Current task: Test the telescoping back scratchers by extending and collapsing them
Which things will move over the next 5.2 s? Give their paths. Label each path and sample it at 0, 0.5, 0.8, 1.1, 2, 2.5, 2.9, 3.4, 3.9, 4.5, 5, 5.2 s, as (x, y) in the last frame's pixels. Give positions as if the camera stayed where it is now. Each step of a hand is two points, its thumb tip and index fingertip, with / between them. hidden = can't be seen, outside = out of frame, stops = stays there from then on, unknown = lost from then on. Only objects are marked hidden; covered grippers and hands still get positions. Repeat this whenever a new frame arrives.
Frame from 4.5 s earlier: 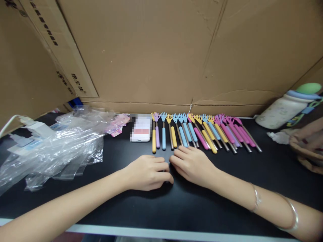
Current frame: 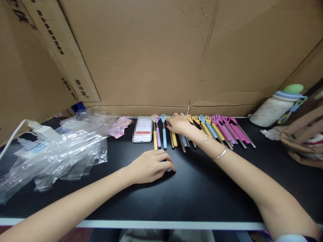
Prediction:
yellow telescoping back scratcher: (172, 136) (173, 134) (173, 133) (174, 132) (183, 132) (189, 133) (188, 155) (175, 165) (169, 171) (172, 160) (168, 146) (168, 148)
left hand: (167, 167)/(175, 171) (164, 167)/(172, 170) (163, 166)/(170, 169) (163, 164)/(168, 168) (163, 156)/(170, 153) (164, 148)/(170, 144) (173, 149)/(180, 140) (160, 163)/(159, 161) (148, 168)/(150, 162) (166, 159)/(164, 157) (159, 148)/(161, 144) (159, 149)/(161, 145)

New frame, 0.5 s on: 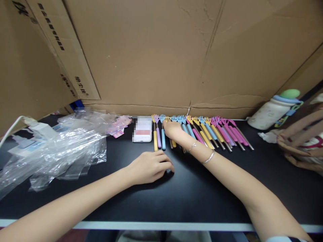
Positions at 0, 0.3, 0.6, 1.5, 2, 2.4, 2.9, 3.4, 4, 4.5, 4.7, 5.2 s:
yellow telescoping back scratcher: (173, 133) (174, 132) (174, 132) (183, 133) (189, 133) (188, 156) (176, 165) (170, 171) (172, 161) (169, 146) stops
left hand: (164, 168)/(172, 171) (164, 166)/(170, 170) (163, 164)/(168, 168) (163, 157)/(170, 154) (164, 148)/(170, 145) (174, 150)/(181, 141) (160, 163)/(160, 161) (149, 168)/(150, 162) (166, 159)/(164, 157) (160, 148)/(162, 145) stops

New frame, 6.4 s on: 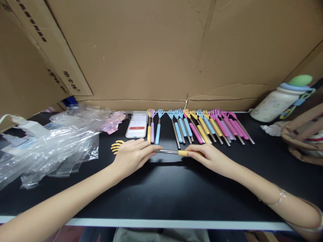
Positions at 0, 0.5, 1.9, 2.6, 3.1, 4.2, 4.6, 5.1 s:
yellow telescoping back scratcher: (163, 151) (168, 139) (170, 153) (169, 149) (170, 144) (171, 148) (170, 149) (173, 142)
left hand: (155, 151)/(159, 147) (143, 138)/(141, 137) (154, 153)/(151, 152) (154, 150)/(151, 149) (149, 144)/(147, 142) (150, 149)/(147, 147) (151, 152)/(148, 149) (148, 143)/(146, 139)
right hand: (187, 153)/(185, 157) (197, 146)/(195, 141) (188, 152)/(190, 156) (188, 152)/(189, 150) (191, 148)/(189, 145) (189, 151)/(188, 153) (190, 153)/(190, 149) (193, 146)/(192, 143)

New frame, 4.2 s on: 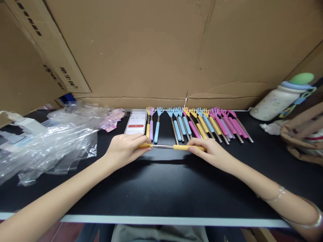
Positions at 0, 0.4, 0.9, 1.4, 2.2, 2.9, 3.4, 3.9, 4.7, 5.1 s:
yellow telescoping back scratcher: (170, 147) (169, 147) (172, 140) stops
left hand: (149, 147)/(146, 145) (150, 150)/(147, 147) (146, 141)/(145, 137) (145, 139)/(144, 139) (144, 136)/(143, 137) (141, 136)/(140, 137) (142, 138)/(141, 139) stops
right hand: (188, 149)/(187, 152) (189, 151)/(189, 147) (192, 145)/(191, 141) (191, 145)/(190, 143) (191, 146)/(191, 143) (193, 145)/(193, 147) (192, 144)/(195, 150) (193, 146)/(195, 146) stops

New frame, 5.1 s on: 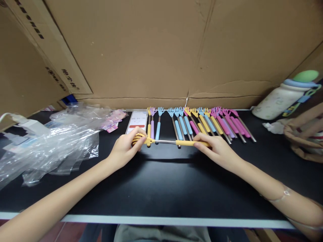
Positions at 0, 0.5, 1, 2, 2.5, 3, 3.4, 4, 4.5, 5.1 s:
yellow telescoping back scratcher: (172, 142) (173, 142) (173, 142) (175, 143) (176, 157) (180, 143) (177, 139) (175, 148) (169, 149) (169, 148)
left hand: (145, 138)/(143, 139) (147, 138)/(145, 140) (148, 138)/(146, 141) (151, 142)/(150, 139) (159, 158)/(160, 154) (150, 140)/(152, 130) (144, 141)/(153, 134) (151, 151)/(157, 152) (153, 155)/(159, 155) (155, 157)/(161, 158)
right hand: (194, 144)/(195, 147) (194, 146)/(196, 144) (194, 146)/(198, 144) (194, 146)/(191, 142) (183, 157)/(178, 154) (189, 148)/(186, 143) (181, 143)/(175, 138) (173, 144)/(172, 144) (163, 147)/(167, 144) (184, 157)/(184, 159)

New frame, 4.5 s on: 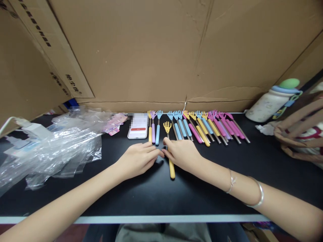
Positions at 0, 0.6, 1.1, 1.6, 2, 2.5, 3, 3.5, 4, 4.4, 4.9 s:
yellow telescoping back scratcher: (170, 151) (170, 150) (170, 150) (170, 150) (170, 150) (170, 150) (170, 150) (170, 150) (170, 150) (172, 152) (179, 142)
left hand: (156, 156)/(161, 157) (157, 159)/(163, 160) (157, 159)/(163, 160) (156, 160)/(163, 160) (156, 159)/(163, 160) (156, 160)/(162, 160) (156, 159)/(163, 160) (156, 159)/(163, 160) (156, 158)/(163, 160) (156, 158)/(161, 161) (152, 149)/(159, 150)
right hand: (164, 149)/(168, 146) (184, 158)/(184, 160) (186, 158)/(184, 161) (187, 159)/(184, 161) (187, 159)/(184, 160) (187, 159)/(184, 160) (188, 159)/(184, 160) (188, 159)/(185, 161) (168, 146)/(170, 147) (168, 146)/(168, 144) (180, 141)/(176, 139)

